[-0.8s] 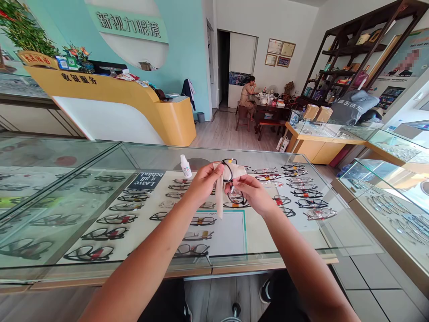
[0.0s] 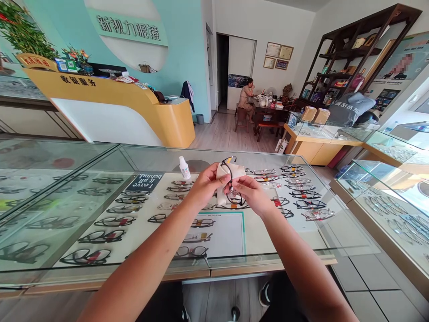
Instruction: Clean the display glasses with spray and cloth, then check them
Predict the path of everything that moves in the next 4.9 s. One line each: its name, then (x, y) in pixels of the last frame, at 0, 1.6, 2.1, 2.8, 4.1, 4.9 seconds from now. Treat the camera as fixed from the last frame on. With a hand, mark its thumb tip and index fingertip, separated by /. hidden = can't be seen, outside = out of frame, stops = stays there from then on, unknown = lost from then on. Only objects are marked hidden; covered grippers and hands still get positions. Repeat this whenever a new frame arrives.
black round-framed glasses: (231, 179) (231, 181) (238, 174) stops
beige cleaning cloth: (227, 181) (226, 181) (225, 183) (232, 195) stops
left hand: (233, 176)/(228, 175) (233, 177)/(228, 177) (222, 163)/(224, 169) (236, 176)/(233, 189) (235, 175)/(239, 181) (235, 178)/(238, 180)
right hand: (233, 182)/(232, 187) (232, 182)/(231, 187) (242, 173)/(242, 179) stops

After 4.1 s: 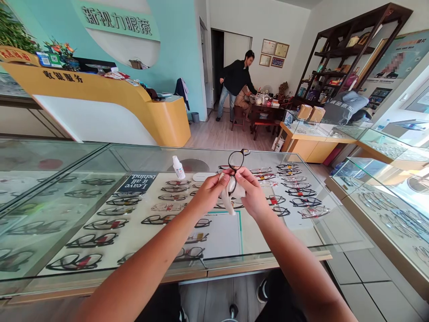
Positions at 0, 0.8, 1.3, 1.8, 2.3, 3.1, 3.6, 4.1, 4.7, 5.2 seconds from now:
black round-framed glasses: (234, 172) (234, 171) (234, 171) (235, 170) (234, 171) (234, 171) (248, 164) (243, 169) (231, 175) (231, 177)
beige cleaning cloth: (229, 192) (229, 195) (229, 195) (231, 193) (230, 196) (228, 196) (212, 184) (189, 194) (164, 201) (164, 201)
left hand: (230, 175)/(234, 180) (230, 177)/(233, 179) (238, 184)/(234, 180) (235, 185)/(239, 174) (230, 174)/(235, 177) (230, 173)/(233, 181) (206, 158)/(207, 171) (201, 174)/(194, 179) (229, 180)/(217, 153) (231, 183)/(223, 162)
right hand: (236, 173)/(236, 177) (237, 172)/(236, 175) (235, 174)/(235, 176) (239, 171)/(240, 174) (234, 174)/(234, 178) (234, 174)/(233, 179) (253, 163)/(250, 167) (246, 170)/(247, 174) (239, 175)/(236, 183) (240, 177)/(238, 186)

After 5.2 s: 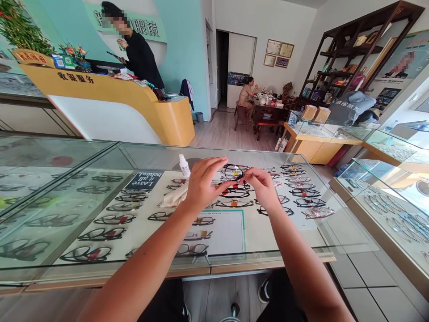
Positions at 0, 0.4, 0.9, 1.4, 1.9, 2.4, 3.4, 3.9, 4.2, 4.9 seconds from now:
black round-framed glasses: (236, 175) (231, 163) (230, 164) (230, 142) (232, 99) (230, 103) (224, 92) (233, 101) stops
left hand: (236, 181)/(229, 161) (226, 170)/(208, 154) (225, 170)/(207, 158) (222, 148)/(202, 129) (226, 116)/(199, 82) (223, 117)/(200, 85) (216, 111)/(184, 80) (222, 116)/(196, 88) (223, 117)/(198, 89) (223, 118)/(199, 87)
right hand: (245, 176)/(242, 184) (249, 176)/(259, 160) (244, 172)/(252, 159) (243, 154)/(254, 137) (250, 117)/(261, 93) (250, 121)/(257, 99) (254, 117)/(262, 89) (246, 119)/(261, 100) (247, 118)/(261, 103) (247, 120)/(263, 103)

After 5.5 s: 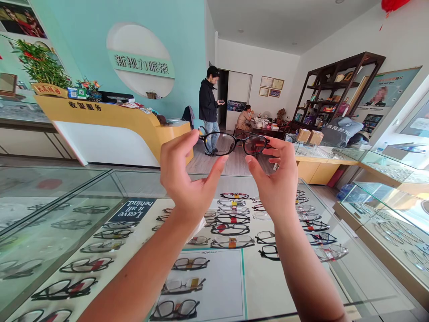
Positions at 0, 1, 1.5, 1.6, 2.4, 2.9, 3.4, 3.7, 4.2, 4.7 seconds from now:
right hand: (251, 158)/(265, 141) (254, 159)/(272, 142) (253, 158)/(268, 142) (252, 158)/(268, 143) (252, 158)/(270, 146) (252, 160)/(271, 144) (250, 158)/(266, 143) (249, 158)/(266, 145) (249, 159)/(268, 149) (251, 159)/(269, 143)

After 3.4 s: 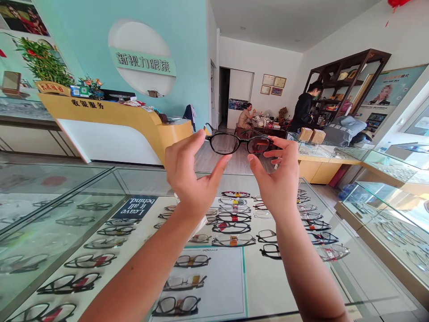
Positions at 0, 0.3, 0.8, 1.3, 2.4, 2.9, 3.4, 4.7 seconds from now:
black round-framed glasses: (241, 143) (241, 142) (240, 141) (241, 142) (228, 139) (230, 141) (235, 145) (231, 145)
left hand: (230, 158)/(208, 132) (230, 160)/(206, 130) (226, 155)/(206, 127) (230, 155)/(207, 132) (222, 149)/(198, 129) (223, 151)/(196, 131) (229, 160)/(196, 134) (225, 156)/(209, 133)
right hand: (252, 156)/(269, 141) (252, 157)/(269, 143) (251, 158)/(271, 148) (254, 157)/(272, 141) (250, 160)/(259, 141) (265, 149)/(265, 141) (271, 143)/(261, 145) (263, 152)/(254, 148)

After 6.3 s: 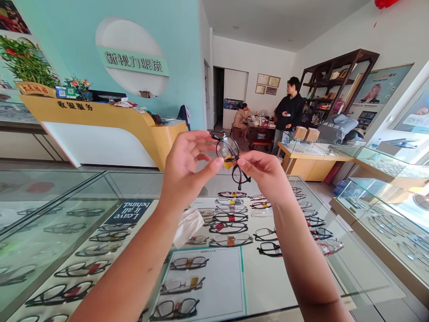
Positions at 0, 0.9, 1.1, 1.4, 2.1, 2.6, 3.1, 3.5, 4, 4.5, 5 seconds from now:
black round-framed glasses: (233, 160) (254, 183) (258, 196) (265, 208) (264, 220) stops
clear-framed glasses: (262, 213) (262, 213) (262, 213) hidden hidden hidden (273, 200) (272, 182) (244, 150) (237, 150) (245, 148)
left hand: (226, 162)/(210, 137) (259, 188)/(256, 190) (261, 202)/(258, 205) (272, 214)/(271, 218) (270, 217)/(269, 222) (269, 210)/(267, 210) (272, 207)/(270, 209) (274, 186)/(270, 188) (244, 154)/(237, 159) (232, 158)/(227, 162) (251, 158)/(237, 162)
right hand: (236, 159)/(235, 167) (292, 182)/(304, 205) (318, 175)/(323, 197) (314, 175)/(319, 195) (302, 176)/(309, 195) (298, 178)/(307, 196) (309, 178)/(312, 191) (317, 186)/(312, 190) (255, 185)/(267, 175) (246, 176)/(264, 172) (254, 169)/(273, 167)

